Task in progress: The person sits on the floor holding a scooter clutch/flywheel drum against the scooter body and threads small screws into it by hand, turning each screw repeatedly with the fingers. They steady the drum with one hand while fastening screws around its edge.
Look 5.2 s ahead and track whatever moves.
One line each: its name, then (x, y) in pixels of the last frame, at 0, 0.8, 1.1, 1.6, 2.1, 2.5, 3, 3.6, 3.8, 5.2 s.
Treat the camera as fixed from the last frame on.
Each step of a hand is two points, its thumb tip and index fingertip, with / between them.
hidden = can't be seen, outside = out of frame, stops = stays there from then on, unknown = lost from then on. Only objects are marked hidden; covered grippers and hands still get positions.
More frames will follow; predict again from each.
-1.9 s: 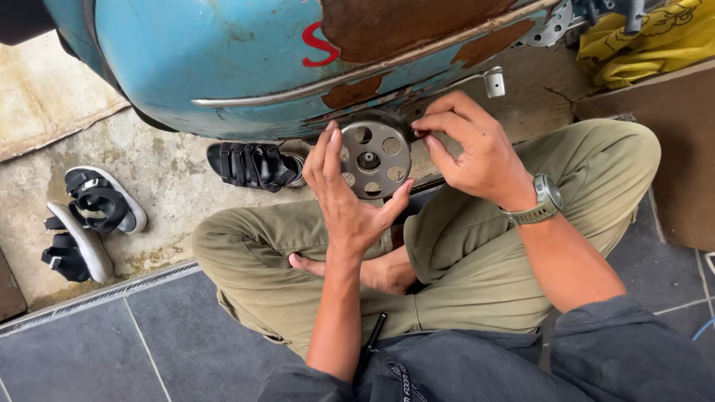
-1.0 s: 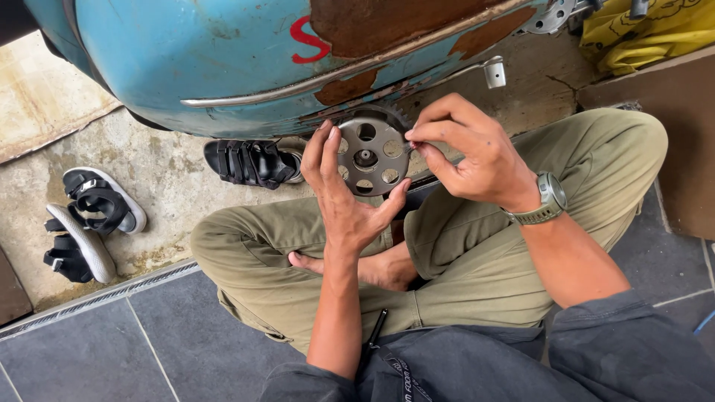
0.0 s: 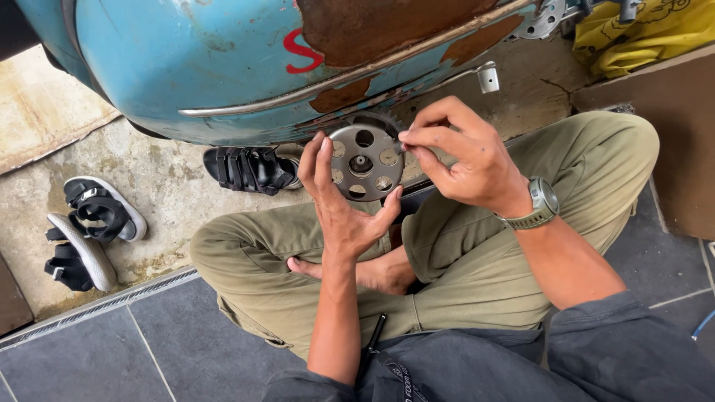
small red-handled brush: (406, 146) (473, 137) (471, 139) (477, 139) (469, 139) (470, 140) (481, 135) (409, 141) (412, 142) (411, 156)
right hand: (416, 146)/(404, 143) (412, 144)/(397, 146) (404, 147)/(387, 149) (418, 145)/(401, 147) (397, 148)/(382, 147) (402, 147)/(383, 147) (424, 142)/(411, 141) (419, 144)/(409, 136) (419, 144)/(411, 138) (419, 156)/(410, 153)

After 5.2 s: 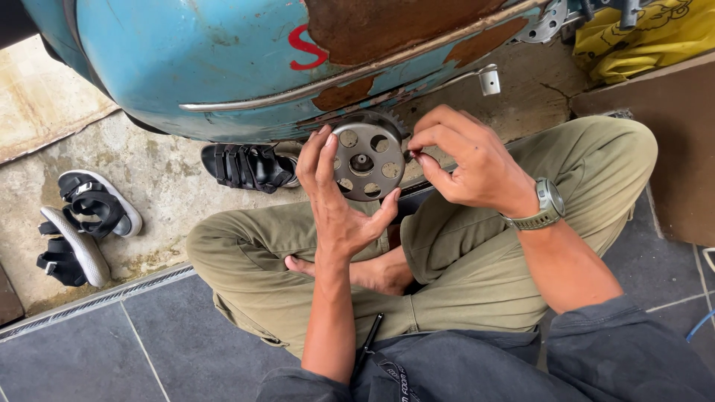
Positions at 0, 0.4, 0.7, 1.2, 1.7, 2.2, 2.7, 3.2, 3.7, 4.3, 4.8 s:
left hand: (403, 185)/(335, 134) (399, 187)/(336, 138) (396, 189)/(336, 138) (400, 181)/(329, 136) (401, 186)/(331, 136) (397, 186)/(334, 137) (394, 192)/(330, 140) (389, 194)/(329, 144) (384, 197)/(328, 146) (386, 198)/(330, 148) (401, 193)/(320, 146)

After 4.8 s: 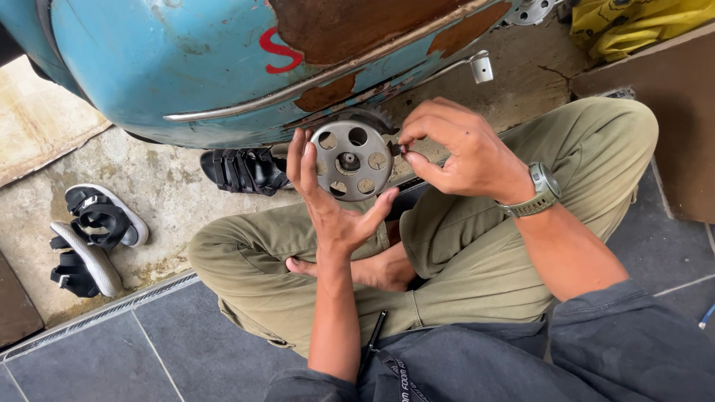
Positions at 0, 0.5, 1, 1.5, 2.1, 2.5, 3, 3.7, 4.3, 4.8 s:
small red-handled brush: (402, 148) (409, 174) (422, 149) (398, 150) (398, 151) (400, 149) (399, 152) (401, 154) (401, 156) (400, 160)
left hand: (396, 188)/(310, 144) (397, 181)/(317, 143) (396, 183)/(340, 143) (395, 180)/(351, 142) (395, 181)/(353, 142) (394, 181)/(353, 144) (392, 182)/(350, 152) (392, 182)/(341, 148) (388, 184)/(334, 146) (386, 186)/(335, 148)

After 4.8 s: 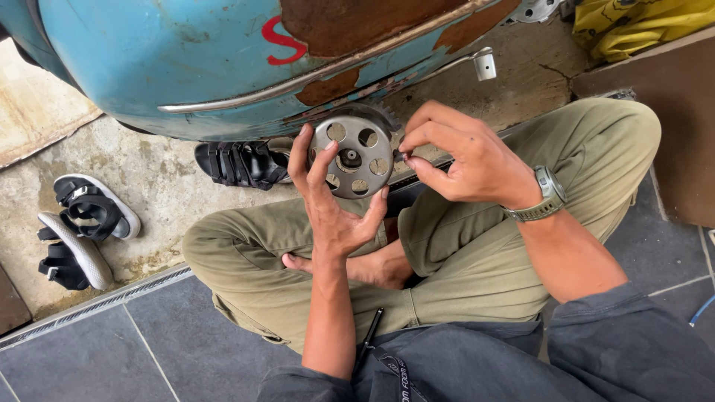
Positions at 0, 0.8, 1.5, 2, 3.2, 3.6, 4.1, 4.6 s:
small red-handled brush: (403, 156) (403, 153) (403, 142) (403, 142) (402, 152) (402, 149) (402, 162) (403, 158)
right hand: (413, 158)/(405, 156) (413, 154)/(406, 151) (413, 146)/(404, 140) (413, 146)/(404, 138) (411, 152)/(401, 149) (413, 151)/(402, 147) (412, 166)/(408, 162) (413, 164)/(416, 158)

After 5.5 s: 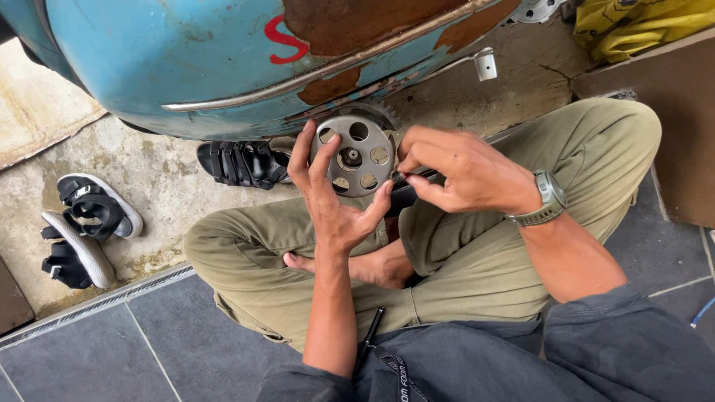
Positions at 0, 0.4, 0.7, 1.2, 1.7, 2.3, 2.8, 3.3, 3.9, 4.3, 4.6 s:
small red-handled brush: (401, 175) (405, 171) (403, 176) (408, 158) (405, 156) (408, 165) stops
right hand: (413, 179)/(413, 177) (411, 176)/(416, 170) (409, 179)/(414, 173) (413, 166)/(420, 160) (407, 164)/(415, 156) (408, 174)/(416, 165) (409, 165)/(411, 163) stops

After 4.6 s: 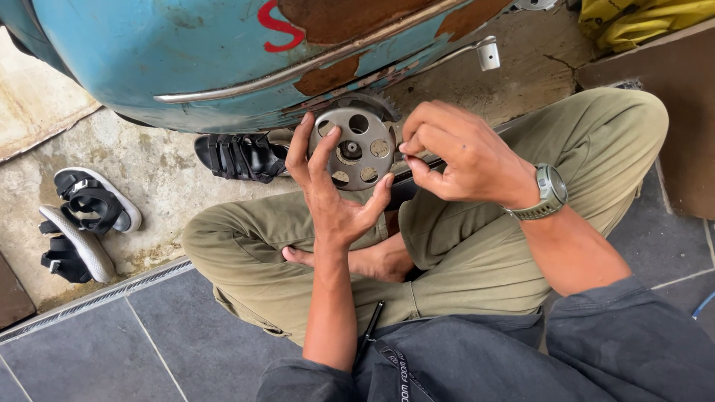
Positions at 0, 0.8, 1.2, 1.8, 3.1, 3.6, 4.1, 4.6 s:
small red-handled brush: (404, 156) (404, 158) (399, 166) (424, 131) (427, 121) (423, 121) (421, 124) (403, 155)
right hand: (407, 155)/(416, 156) (407, 158)/(416, 158) (402, 165)/(413, 169) (431, 135)/(433, 128) (413, 155)/(414, 156) (413, 155)/(419, 154) (410, 163)/(416, 163) (417, 158)/(419, 153)

